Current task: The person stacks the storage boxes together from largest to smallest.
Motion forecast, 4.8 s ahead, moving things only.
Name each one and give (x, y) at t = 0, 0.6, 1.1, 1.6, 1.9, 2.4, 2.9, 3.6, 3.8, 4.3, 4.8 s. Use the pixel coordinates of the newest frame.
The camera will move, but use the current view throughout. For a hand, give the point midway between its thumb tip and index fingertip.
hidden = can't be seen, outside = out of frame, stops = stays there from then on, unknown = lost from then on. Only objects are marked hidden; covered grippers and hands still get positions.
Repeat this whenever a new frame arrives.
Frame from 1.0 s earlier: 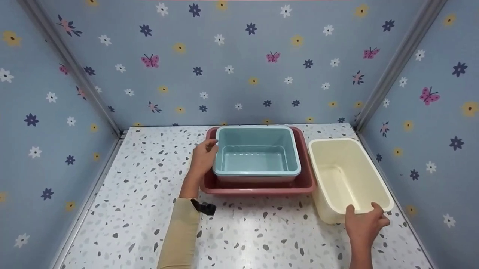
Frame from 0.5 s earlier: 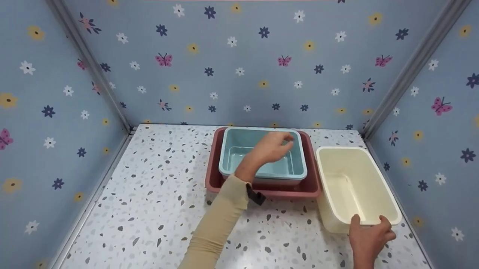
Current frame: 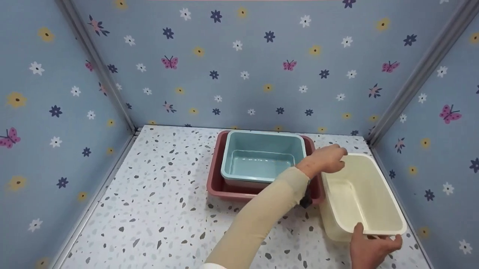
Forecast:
cream plastic storage box: (362, 196) (361, 195) (362, 193) (372, 170) (374, 153) (345, 127) (308, 117) (275, 126) (272, 132) (269, 144) (267, 148)
left hand: (339, 157) (333, 155) (335, 150) (333, 126) (328, 112) (292, 94) (248, 91) (221, 111) (221, 118) (221, 132) (221, 137)
right hand: (375, 227) (370, 226) (374, 222) (387, 200) (405, 185) (387, 149) (353, 122) (316, 124) (313, 127) (304, 137) (302, 143)

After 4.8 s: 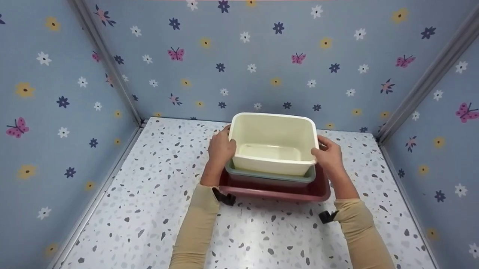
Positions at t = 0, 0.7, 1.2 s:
left hand: (226, 131) (225, 140) (226, 141)

